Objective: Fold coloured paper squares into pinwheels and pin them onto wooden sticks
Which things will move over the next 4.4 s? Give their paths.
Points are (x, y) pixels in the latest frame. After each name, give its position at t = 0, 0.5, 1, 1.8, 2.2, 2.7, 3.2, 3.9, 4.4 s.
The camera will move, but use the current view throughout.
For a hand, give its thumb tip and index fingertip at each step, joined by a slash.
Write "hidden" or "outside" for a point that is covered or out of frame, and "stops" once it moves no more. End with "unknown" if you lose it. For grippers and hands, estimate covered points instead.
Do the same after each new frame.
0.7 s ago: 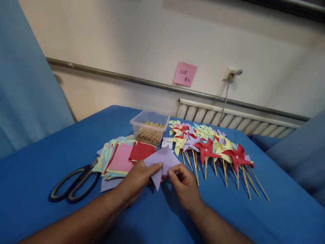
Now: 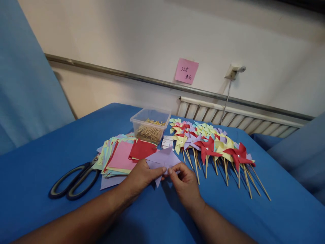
purple paper pinwheel square: (164, 163) (164, 162) (168, 179) (170, 169) (160, 159) (160, 160) (165, 164) (166, 165) (164, 167)
right hand: (168, 169)/(169, 174) (173, 167)/(176, 158) (166, 178)/(169, 167) (173, 168)/(175, 161) (179, 165)/(177, 162) (166, 179)/(164, 175) (170, 170)/(173, 176) (169, 171)/(173, 177) (178, 165)/(179, 159)

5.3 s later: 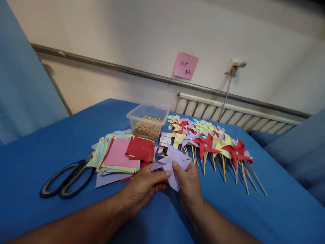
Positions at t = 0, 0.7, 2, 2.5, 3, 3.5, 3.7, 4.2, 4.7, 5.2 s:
purple paper pinwheel square: (172, 165) (160, 159) (164, 167) (164, 167) (164, 167) (164, 188) (164, 187) (188, 152) (182, 156) (161, 150)
left hand: (171, 172)/(172, 165) (159, 157)/(163, 155) (167, 167)/(167, 161) (167, 167)/(167, 162) (166, 167)/(167, 161) (166, 186)/(164, 183) (166, 185)/(163, 180) (189, 158)/(187, 155) (186, 156)/(185, 154) (163, 151)/(164, 150)
right hand: (174, 162)/(177, 154) (172, 166)/(174, 164) (167, 170)/(172, 175) (167, 169)/(172, 175) (169, 169)/(172, 170) (164, 182)/(165, 173) (164, 180)/(166, 172) (190, 150)/(194, 149) (184, 152)/(188, 151) (173, 166)/(175, 151)

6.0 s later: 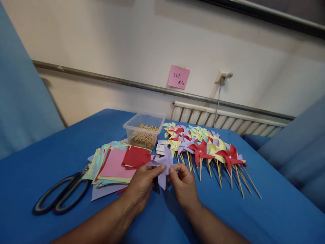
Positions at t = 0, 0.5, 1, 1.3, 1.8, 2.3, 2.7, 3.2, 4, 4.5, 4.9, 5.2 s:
purple paper pinwheel square: (164, 165) (164, 165) (165, 165) (164, 165) (165, 165) (167, 171) (171, 170) (170, 170) (150, 151) stops
left hand: (168, 166)/(169, 165) (169, 166)/(169, 166) (169, 167)/(169, 167) (169, 166)/(169, 170) (170, 166)/(169, 171) (171, 172)/(171, 169) (172, 176)/(169, 173) (171, 172)/(168, 170) (151, 152)/(147, 152) (151, 153)/(148, 151) (152, 153)/(149, 152) (153, 153)/(150, 154)
right hand: (171, 168)/(172, 174) (170, 167)/(171, 174) (170, 167)/(171, 175) (169, 167)/(171, 176) (170, 166)/(171, 176) (174, 167)/(173, 163) (172, 167)/(175, 162) (172, 166)/(174, 162) (162, 162)/(159, 161) (159, 163)/(156, 158) (160, 164)/(153, 158) (160, 161)/(156, 158)

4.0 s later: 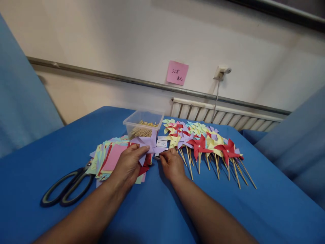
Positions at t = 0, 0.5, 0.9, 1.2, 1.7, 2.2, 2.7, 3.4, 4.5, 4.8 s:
purple paper pinwheel square: (150, 146) (150, 146) (150, 147) (151, 147) (151, 147) (154, 148) (156, 149) stops
small metal pin: hidden hidden hidden hidden (159, 178) (166, 172) (169, 171) hidden hidden (163, 172)
left hand: (151, 147)/(147, 147) (151, 148)/(148, 147) (152, 148)/(149, 147) (153, 148)/(150, 149) (153, 149)/(150, 150) (156, 150)/(152, 150) (158, 151)/(153, 151) (157, 152)/(154, 152) stops
right hand: (162, 157)/(159, 156) (159, 158)/(156, 154) (160, 159)/(153, 154) (160, 157)/(156, 154) (160, 175)/(164, 179) (167, 171)/(169, 173) (172, 168)/(172, 169) (173, 174)/(171, 175) stops

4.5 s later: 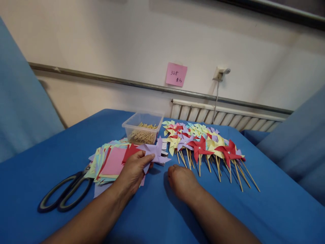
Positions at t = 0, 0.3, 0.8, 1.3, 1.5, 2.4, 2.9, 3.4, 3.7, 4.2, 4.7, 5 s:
small metal pin: hidden (163, 175) (160, 174) (163, 176) (164, 177) hidden hidden hidden hidden (171, 167) hidden hidden
right hand: (172, 178)/(170, 178) (171, 178)/(169, 178) (164, 176)/(161, 175) unknown

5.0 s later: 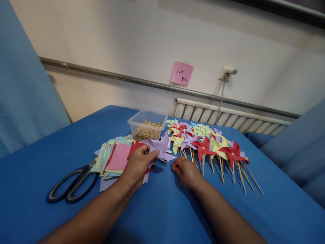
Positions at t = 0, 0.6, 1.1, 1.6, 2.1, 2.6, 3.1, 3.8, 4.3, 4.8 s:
purple paper pinwheel square: (160, 148) (162, 148) (161, 148) (162, 149) (163, 150) (163, 150) (164, 152) (167, 156) stops
small metal pin: hidden hidden hidden hidden hidden hidden (178, 155) (170, 161) (170, 161) hidden
left hand: (162, 151)/(158, 152) (162, 151)/(157, 153) (162, 151)/(157, 153) (162, 152)/(158, 154) (163, 152)/(159, 154) (164, 153)/(160, 154) (165, 153)/(160, 155) (170, 162)/(167, 161) (170, 162)/(167, 161) (168, 162)/(170, 158)
right hand: (175, 168)/(173, 171) (177, 168)/(174, 171) (173, 170)/(172, 172) (175, 170)/(174, 171) (178, 168)/(177, 170) (181, 169)/(178, 170) (180, 157)/(177, 157) (175, 162)/(171, 164) stops

